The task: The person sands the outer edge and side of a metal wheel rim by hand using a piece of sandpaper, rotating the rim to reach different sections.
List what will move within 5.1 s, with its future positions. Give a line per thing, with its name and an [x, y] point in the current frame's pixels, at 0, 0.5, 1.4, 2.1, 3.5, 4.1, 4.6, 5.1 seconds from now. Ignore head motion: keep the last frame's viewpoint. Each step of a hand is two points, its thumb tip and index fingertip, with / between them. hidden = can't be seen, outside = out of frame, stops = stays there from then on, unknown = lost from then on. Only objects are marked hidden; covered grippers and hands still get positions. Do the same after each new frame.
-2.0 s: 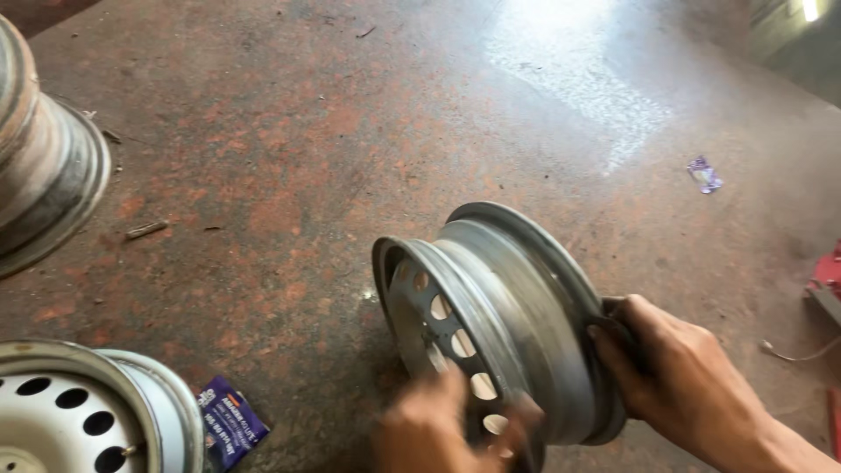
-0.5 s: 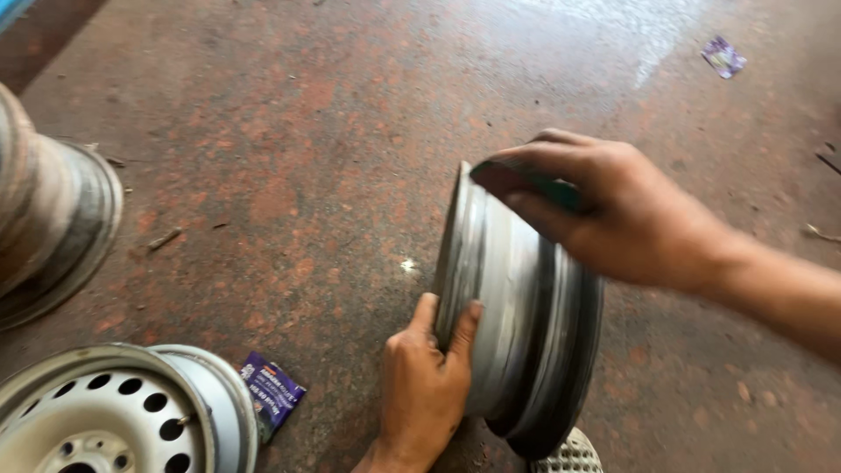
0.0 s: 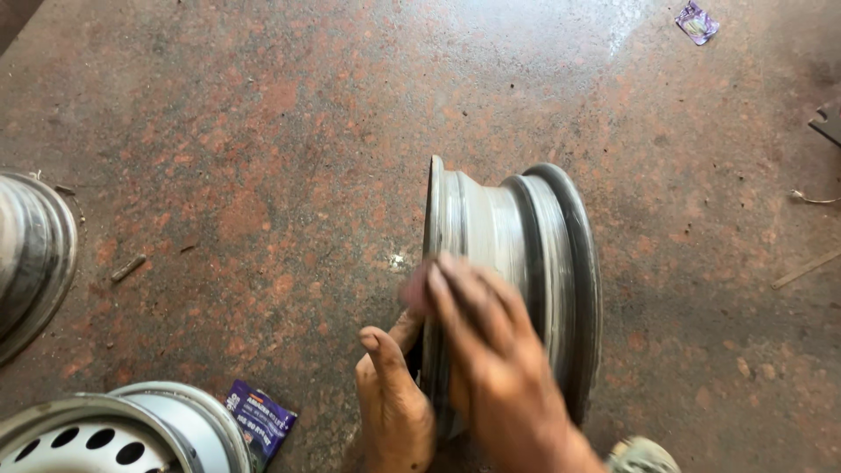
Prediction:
silver steel wheel rim: [510, 292] [505, 291] [503, 293] [486, 279] [478, 271] [482, 252] [472, 254] [478, 246]
maroon and green sandpaper piece: [420, 285] [427, 297] [423, 245] [414, 305] [403, 213] [421, 264] [500, 235] [434, 242]
left hand: [361, 333]/[430, 297] [393, 332]/[429, 292] [402, 323]/[423, 295] [462, 346]/[435, 316] [468, 312]/[434, 282] [447, 316]/[440, 292] [474, 304]/[439, 313] [461, 304]/[435, 299]
right hand: [454, 332]/[437, 274] [442, 336]/[442, 273] [457, 299]/[440, 242] [446, 321]/[424, 267] [471, 286]/[420, 219] [442, 329]/[416, 270] [516, 260]/[517, 214] [443, 293]/[438, 243]

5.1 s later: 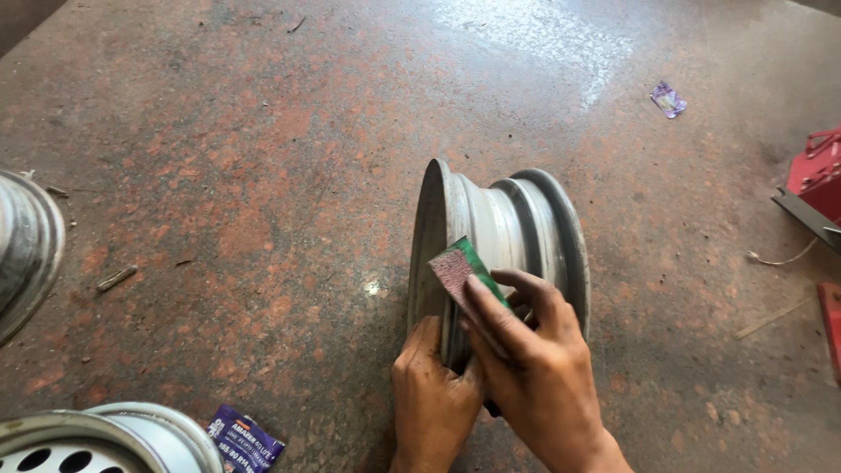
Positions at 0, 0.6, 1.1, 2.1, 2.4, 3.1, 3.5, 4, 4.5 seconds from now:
silver steel wheel rim: [499, 282] [494, 293] [500, 287] [509, 302] [500, 305] [498, 290] stops
maroon and green sandpaper piece: [465, 276] [530, 267] [441, 252] [446, 270] [436, 249] [447, 251] [441, 297] [446, 281] [402, 299]
left hand: [482, 338]/[455, 332] [497, 329]/[460, 334] [471, 342]/[460, 341] [485, 368]/[473, 365] [484, 368]/[460, 364] [474, 363]/[460, 355] [465, 374]/[452, 355] [472, 390]/[446, 377] [470, 359]/[443, 355]
right hand: [471, 326]/[471, 278] [541, 291]/[528, 258] [461, 319]/[452, 263] [467, 316]/[451, 261] [455, 306]/[440, 255] [451, 298]/[446, 243] [442, 333]/[446, 274] [455, 336]/[437, 284] [436, 357]/[421, 307]

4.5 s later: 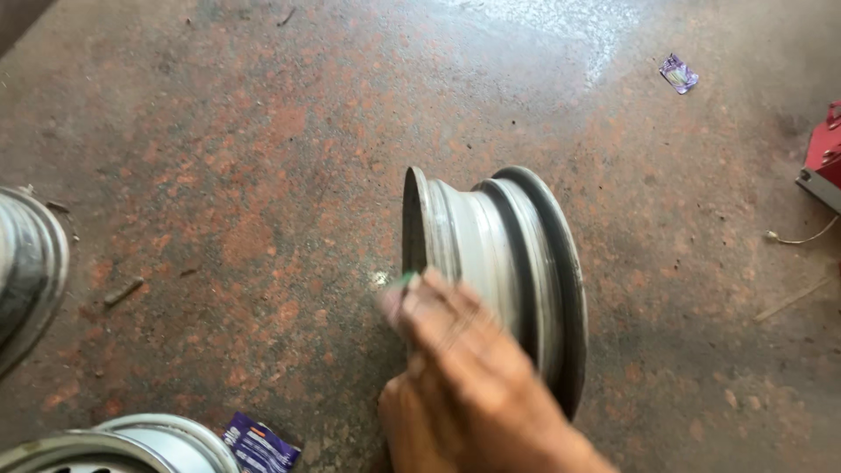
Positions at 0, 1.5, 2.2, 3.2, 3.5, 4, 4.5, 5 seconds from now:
silver steel wheel rim: [494, 289] [497, 302] [487, 306] [478, 298] [471, 285] [482, 306] [478, 307] [484, 297]
maroon and green sandpaper piece: [398, 298] [433, 330] [405, 239] [399, 199] [405, 222] [404, 319] [390, 222] [406, 295]
left hand: [471, 356]/[444, 352] [470, 355]/[451, 355] [457, 362]/[427, 361] [470, 358]/[415, 337] [448, 356]/[411, 345] [463, 382]/[424, 348] [469, 381]/[418, 350] [450, 391]/[421, 356]
right hand: [435, 356]/[417, 307] [447, 357]/[437, 301] [435, 322]/[420, 267] [431, 282]/[414, 233] [435, 278]/[423, 224] [424, 368]/[397, 308] [419, 291]/[399, 237] [427, 358]/[394, 291]

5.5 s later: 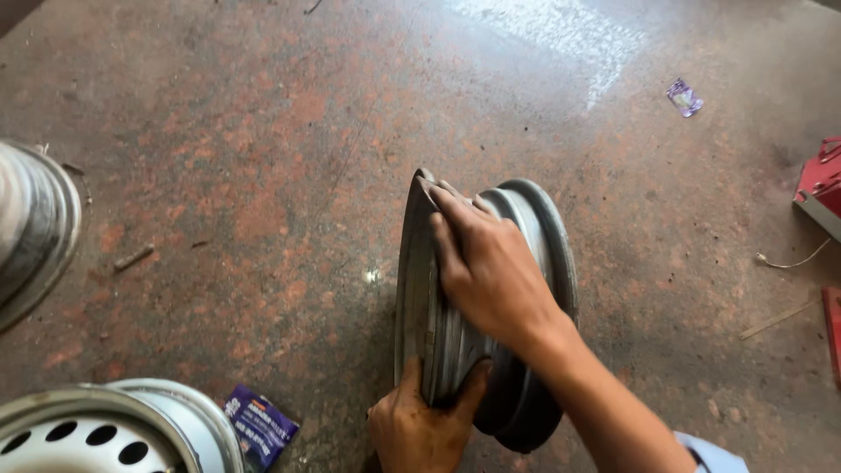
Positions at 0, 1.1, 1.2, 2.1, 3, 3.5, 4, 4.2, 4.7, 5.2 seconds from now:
silver steel wheel rim: [486, 310] [491, 293] [485, 284] [483, 280] [475, 275] [481, 271] [492, 261] [483, 262] [474, 289] [476, 268]
maroon and green sandpaper piece: [427, 189] [422, 318] [418, 259] [424, 287] [418, 186] [424, 257] [438, 170] [435, 298] [392, 214] [417, 283]
left hand: [484, 373]/[422, 349] [461, 355]/[443, 341] [452, 349]/[437, 345] [463, 352]/[437, 338] [478, 350]/[430, 356] [483, 352]/[443, 365] [482, 346]/[450, 361] [461, 345]/[456, 332] [475, 342]/[432, 336] [452, 341]/[407, 306]
right hand: [445, 237]/[440, 192] [439, 352]/[421, 297] [438, 314]/[426, 263] [444, 341]/[429, 287] [448, 259]/[427, 206] [460, 302]/[427, 235] [455, 223]/[444, 174] [443, 341]/[430, 284] [430, 278]/[412, 226] [437, 327]/[415, 269]

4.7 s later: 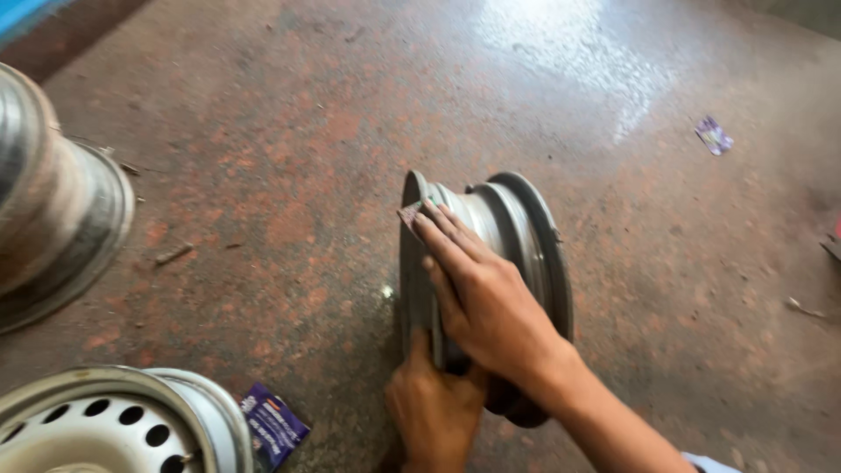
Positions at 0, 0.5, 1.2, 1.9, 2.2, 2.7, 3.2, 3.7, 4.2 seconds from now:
silver steel wheel rim: [488, 296] [489, 273] [486, 273] [487, 287] [491, 288] [490, 307] [486, 314] [482, 318] [469, 336]
maroon and green sandpaper piece: [411, 215] [430, 279] [435, 278] [426, 198] [422, 162] [415, 273] [399, 253] [408, 322] [383, 214]
left hand: [485, 346]/[445, 338] [462, 341]/[421, 304] [455, 346]/[426, 313] [454, 386]/[435, 359] [449, 392]/[429, 366] [460, 375]/[421, 334] [458, 379]/[409, 342] [454, 390]/[412, 362] [446, 418]/[420, 373]
right hand: [444, 277]/[429, 228] [447, 322]/[429, 266] [446, 307]/[434, 249] [431, 224]/[416, 177] [454, 194]/[450, 180] [440, 341]/[414, 283] [421, 315]/[392, 271] [433, 368]/[402, 314] [405, 249]/[404, 256]

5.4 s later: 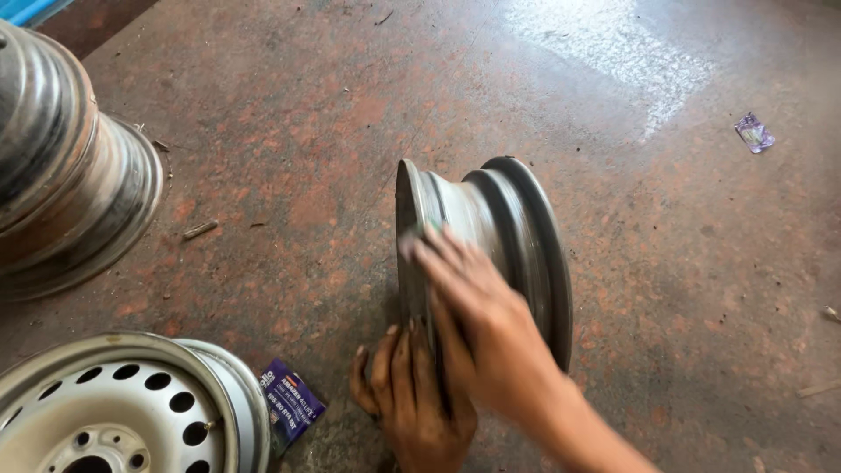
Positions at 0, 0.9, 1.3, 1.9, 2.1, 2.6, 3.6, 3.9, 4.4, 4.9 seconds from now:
silver steel wheel rim: [484, 273] [484, 271] [487, 280] [489, 287] [488, 281] [492, 301] [468, 301] [470, 292] [468, 305] [475, 308]
maroon and green sandpaper piece: [415, 243] [431, 294] [429, 300] [423, 235] [418, 205] [423, 195] [394, 299] [399, 293] [384, 201] [402, 270]
left hand: [450, 348]/[419, 313] [445, 341]/[422, 311] [447, 349]/[427, 321] [455, 357]/[431, 330] [446, 369]/[428, 344] [450, 389]/[434, 362] [425, 372]/[390, 330] [425, 375]/[396, 336] [429, 385]/[404, 347] [435, 400]/[409, 362]
right hand: [444, 303]/[420, 250] [444, 329]/[425, 283] [443, 337]/[424, 291] [466, 311]/[435, 265] [459, 280]/[430, 219] [450, 245]/[425, 205] [426, 339]/[394, 291] [452, 327]/[393, 284] [439, 283]/[395, 222] [444, 323]/[397, 276]

